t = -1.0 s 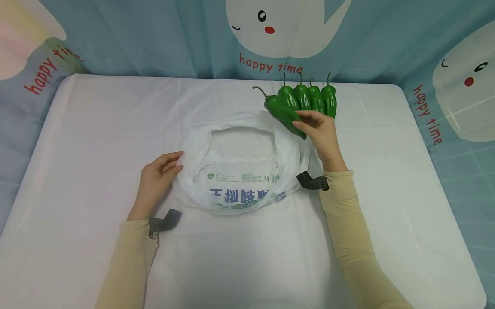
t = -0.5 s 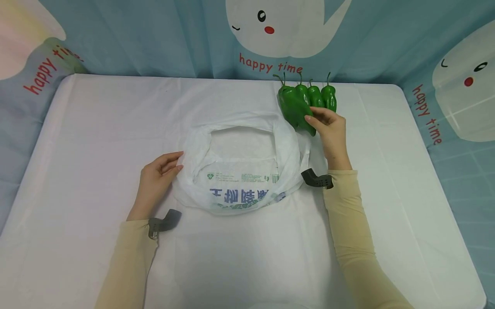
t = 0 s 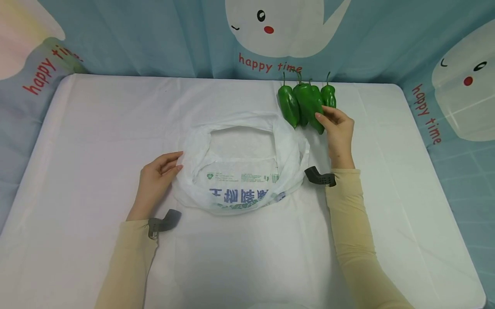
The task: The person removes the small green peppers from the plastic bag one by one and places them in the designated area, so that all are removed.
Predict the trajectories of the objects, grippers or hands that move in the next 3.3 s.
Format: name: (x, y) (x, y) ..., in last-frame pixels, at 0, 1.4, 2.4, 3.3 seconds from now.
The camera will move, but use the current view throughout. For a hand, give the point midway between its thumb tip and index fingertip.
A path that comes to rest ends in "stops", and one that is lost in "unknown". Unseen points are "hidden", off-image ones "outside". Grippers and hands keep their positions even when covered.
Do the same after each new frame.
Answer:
small green pepper: (309, 106) (344, 114) (343, 109) (340, 105)
right hand: (315, 108) (347, 116) (346, 114) (344, 112)

